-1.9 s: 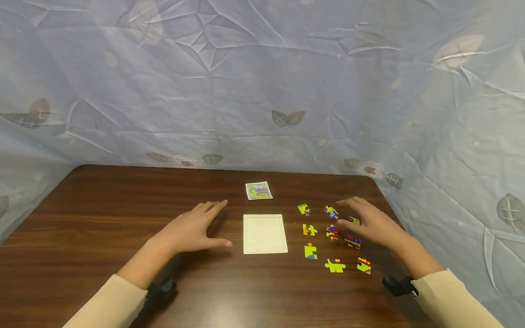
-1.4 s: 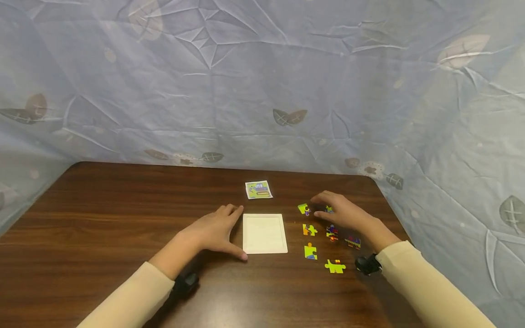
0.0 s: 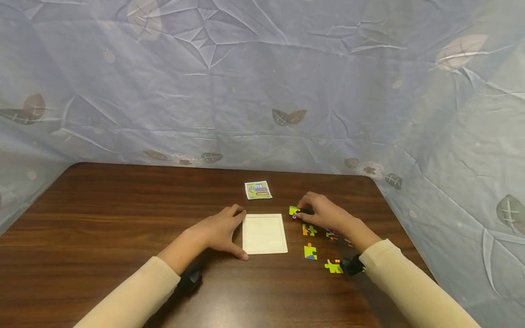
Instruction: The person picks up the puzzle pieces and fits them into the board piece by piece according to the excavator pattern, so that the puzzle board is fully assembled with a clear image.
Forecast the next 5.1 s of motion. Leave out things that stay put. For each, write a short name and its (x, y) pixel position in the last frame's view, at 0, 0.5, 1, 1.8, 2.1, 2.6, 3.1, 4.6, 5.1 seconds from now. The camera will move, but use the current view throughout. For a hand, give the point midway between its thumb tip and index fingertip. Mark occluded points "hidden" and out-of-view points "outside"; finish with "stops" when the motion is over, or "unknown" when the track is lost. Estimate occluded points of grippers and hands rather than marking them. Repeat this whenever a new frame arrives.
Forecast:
green corner puzzle piece with excavator arm joint: (294, 211) (260, 225) (252, 224) stops
green edge puzzle piece with purple cab window: (332, 212) (332, 212) (332, 212) (332, 212) (332, 212) (332, 212) hidden (303, 217) (270, 224)
right hand: (296, 213) (264, 223) (256, 225) (255, 224) (254, 224) (255, 225) (299, 204) (306, 219) (274, 226)

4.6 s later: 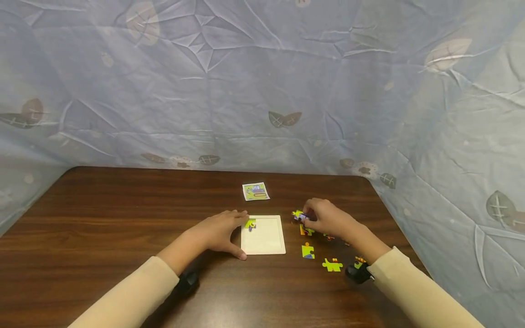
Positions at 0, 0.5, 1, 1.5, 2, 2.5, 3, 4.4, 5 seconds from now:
green edge puzzle piece with purple cab window: (300, 217) (268, 224) (259, 223) stops
right hand: (303, 219) (272, 226) (264, 226) (263, 225) (264, 226) (263, 225) (263, 225) (313, 220) (352, 225)

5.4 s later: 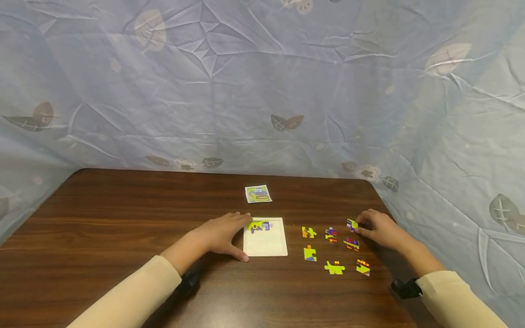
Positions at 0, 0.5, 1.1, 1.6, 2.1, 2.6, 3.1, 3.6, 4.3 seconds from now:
green corner puzzle piece with purple cab rear: (352, 225) (348, 222) (293, 226) (275, 227) stops
right hand: (354, 227) (349, 225) (297, 227) (279, 228) (277, 229) (276, 228) (277, 230) (278, 228) (309, 232)

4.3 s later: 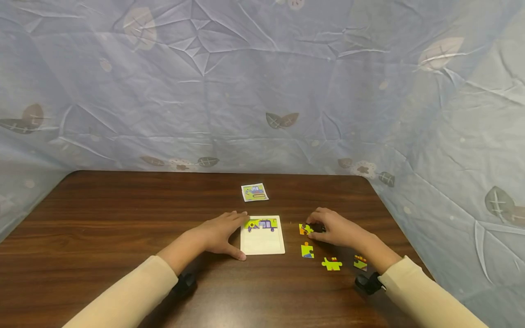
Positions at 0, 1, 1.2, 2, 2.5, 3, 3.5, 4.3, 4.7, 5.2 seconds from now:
green edge puzzle piece with orange bucket: (306, 230) (291, 228) (276, 233) (249, 234) stops
right hand: (306, 230) (292, 230) (278, 234) (252, 236) (251, 237) (252, 235) (252, 236) (252, 237) (272, 232) (320, 229)

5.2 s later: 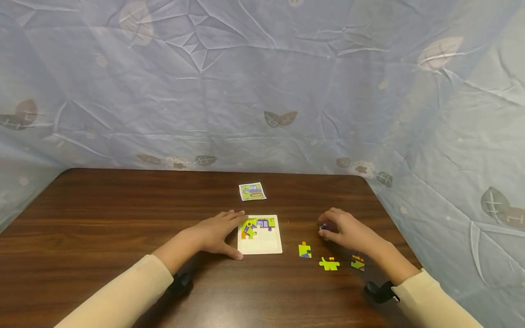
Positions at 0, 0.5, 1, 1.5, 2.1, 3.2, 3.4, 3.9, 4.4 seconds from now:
purple, red and green center puzzle piece: (325, 229) (326, 232) (325, 231) (322, 230) (287, 232) (259, 233) stops
right hand: (318, 228) (327, 234) (327, 233) (325, 231) (292, 234) (262, 234) stops

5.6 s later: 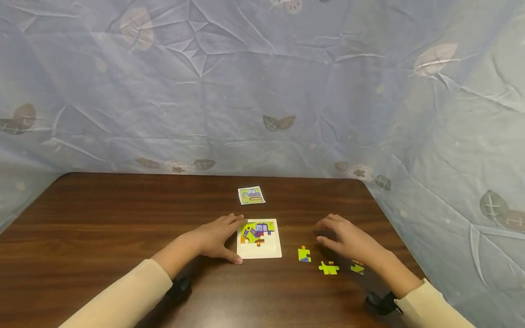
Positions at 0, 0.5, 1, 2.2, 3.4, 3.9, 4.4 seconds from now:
purple edge puzzle piece with yellow and red stripes: hidden (345, 242) (345, 242) (344, 240) (277, 237) (271, 236) (268, 236)
right hand: (316, 235) (340, 243) (344, 245) (343, 244) (280, 240) (274, 240) (271, 239)

